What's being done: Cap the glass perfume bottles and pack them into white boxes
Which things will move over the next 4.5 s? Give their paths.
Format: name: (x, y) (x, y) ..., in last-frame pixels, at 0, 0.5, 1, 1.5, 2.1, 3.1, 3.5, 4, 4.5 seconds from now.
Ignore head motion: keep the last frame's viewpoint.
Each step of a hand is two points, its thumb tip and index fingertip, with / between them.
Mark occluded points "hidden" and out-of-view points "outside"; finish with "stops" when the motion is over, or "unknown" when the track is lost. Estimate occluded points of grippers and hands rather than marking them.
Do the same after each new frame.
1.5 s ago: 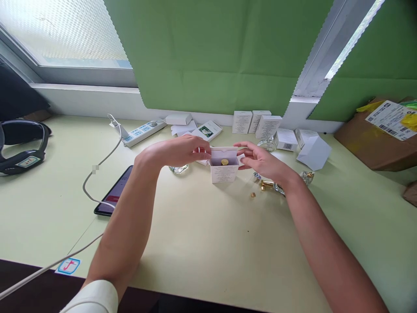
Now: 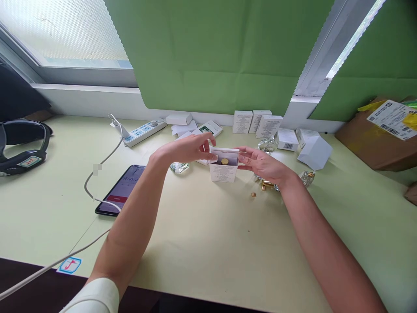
left hand: (217, 158)/(214, 150) (220, 162)/(217, 159) (224, 164)/(217, 161) (225, 155)/(209, 162) (220, 162)/(216, 163) (222, 163)/(220, 159) (222, 164)/(219, 159) (223, 155)/(221, 154) (223, 160)/(223, 159)
right hand: (239, 158)/(231, 150) (238, 159)/(228, 152) (243, 161)/(232, 150) (243, 163)/(233, 150) (235, 163)/(229, 152) (233, 163)/(226, 157) (233, 164)/(226, 158) (234, 151)/(229, 154) (231, 160)/(226, 156)

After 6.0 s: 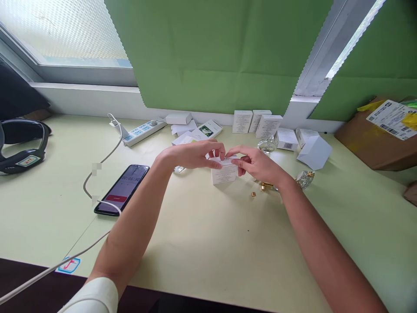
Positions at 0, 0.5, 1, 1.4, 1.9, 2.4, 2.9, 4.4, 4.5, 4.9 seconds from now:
white perfume box with red flower picture: (224, 171) (225, 170) (225, 170) (227, 170) (230, 164) (237, 117) (245, 119) (253, 120) stops
white perfume box with white flowers on green picture: hidden (192, 140) (192, 140) (192, 140) (192, 140) (192, 140) (192, 140) (192, 140) (192, 140) (208, 149)
left hand: (222, 166)/(223, 162) (223, 163)/(223, 161) (227, 162)/(225, 157) (222, 165)/(223, 155) (215, 180)/(239, 158) (241, 136)/(235, 106) (249, 124)/(234, 113) (252, 146)/(250, 136) (222, 159)/(226, 139) (202, 164)/(212, 146)
right hand: (233, 162)/(225, 157) (232, 161)/(228, 155) (230, 159)/(228, 155) (236, 155)/(235, 148) (312, 122)/(305, 116) (326, 118)/(321, 114) (327, 118)/(323, 113) (344, 125)/(339, 127) (345, 125)/(335, 126) (332, 124)/(323, 123)

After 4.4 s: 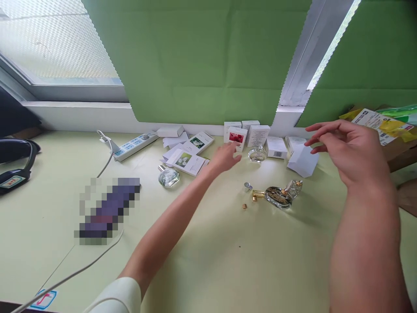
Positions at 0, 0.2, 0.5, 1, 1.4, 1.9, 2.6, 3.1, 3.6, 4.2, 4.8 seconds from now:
white perfume box with white flowers on green picture: (186, 162) (186, 162) (194, 165) (211, 164) (224, 173) (226, 173) (229, 168) (229, 164) (227, 164) (232, 142) (204, 195)
left hand: (240, 157)/(238, 148) (211, 172)/(215, 151) (192, 178)/(202, 159) (217, 179)/(218, 152) (227, 192)/(230, 161) (228, 192)/(233, 160) (236, 191)/(242, 152) (237, 186)/(240, 147) (238, 186)/(242, 146) (210, 143)/(210, 113) (179, 163)/(173, 146)
right hand: (320, 139)/(315, 140) (321, 139)/(312, 140) (309, 138)/(301, 137) (290, 139)/(285, 136) (241, 161)/(240, 158) (236, 166)/(233, 162) (241, 157)/(233, 152) (240, 161)/(231, 144) (236, 165)/(230, 144) (246, 142)/(244, 135) (214, 199)/(216, 186)

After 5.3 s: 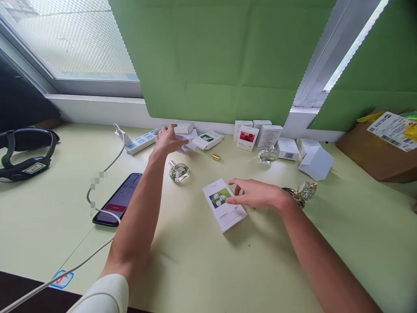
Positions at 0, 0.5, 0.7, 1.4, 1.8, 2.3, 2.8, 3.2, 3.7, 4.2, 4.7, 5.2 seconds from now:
white perfume box with white flowers on green picture: (224, 204) (224, 206) (224, 206) (224, 206) (224, 206) (225, 209) (226, 210) (226, 206) (222, 198) (212, 196) stops
plain white folded cardboard insert: (187, 142) (219, 168) (228, 178) (240, 165) (245, 157) (250, 152) (256, 146) (252, 148) (256, 146) (233, 154) (233, 163) (233, 166)
left hand: (189, 142)/(178, 127) (221, 153)/(221, 137) (234, 164)/(235, 148) (235, 158)/(239, 145) (231, 163)/(227, 153) (226, 191)/(225, 183) (223, 196)/(223, 186) (227, 192)/(226, 183) (224, 182)/(234, 178) (228, 145)/(223, 136) (233, 154)/(230, 139) (240, 159)/(239, 149)
right hand: (228, 201)/(228, 188) (234, 180)/(238, 146) (230, 192)/(230, 153) (241, 163)/(234, 152) (244, 162)/(243, 148) (252, 155)/(248, 146) (255, 150)/(254, 140) (252, 151)/(251, 142) (253, 150)/(255, 142) (236, 162)/(240, 146) (314, 138)/(314, 130) (319, 139)/(318, 133)

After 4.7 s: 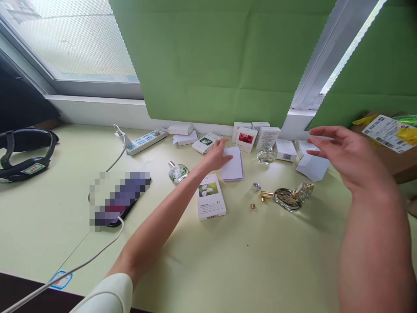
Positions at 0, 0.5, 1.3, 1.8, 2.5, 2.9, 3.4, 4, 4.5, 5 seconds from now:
plain white folded cardboard insert: (232, 163) (231, 167) (231, 167) (233, 161) (245, 160) (245, 156) (245, 160) (241, 167) (244, 165) (264, 151)
left hand: (232, 155)/(228, 140) (239, 160)/(238, 150) (233, 158)/(226, 153) (240, 172)/(240, 153) (242, 182)/(261, 137) (242, 179)/(257, 132) (242, 154)/(257, 141) (239, 156)/(253, 145) (247, 157)/(261, 139) (224, 165)/(222, 152)
right hand: (310, 139)/(310, 132) (314, 140)/(314, 135) (300, 143)/(294, 141) (264, 150)/(263, 150) (248, 159)/(248, 146) (252, 156)/(248, 143) (250, 162)/(246, 145) (249, 175)/(242, 153) (250, 167)/(244, 148) (268, 153)/(266, 140)

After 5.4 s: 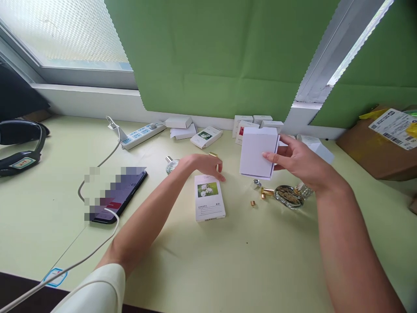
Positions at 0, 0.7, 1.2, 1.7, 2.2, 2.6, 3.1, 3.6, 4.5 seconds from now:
white perfume box with white flowers on green picture: (209, 197) (208, 191) (210, 183) (235, 178) (232, 175) (225, 175) (231, 177) (231, 179) (237, 178)
plain white folded cardboard insert: (259, 153) (261, 153) (260, 161) (268, 141) (252, 139) (250, 139) (251, 134) stops
left hand: (226, 183)/(219, 173) (223, 173)/(227, 167) (213, 165)/(231, 162) (224, 159)/(227, 171) (221, 155)/(225, 165) (220, 165)/(233, 162) (225, 168)/(246, 170) (226, 168)/(247, 171) (229, 172)/(242, 155)
right hand: (264, 155)/(261, 140) (267, 151)/(262, 140) (264, 149)/(259, 141) (272, 140)/(269, 130) (253, 145)/(261, 130) (251, 145)/(259, 131) (255, 137)/(265, 122) (252, 141)/(263, 130) (253, 145)/(265, 132)

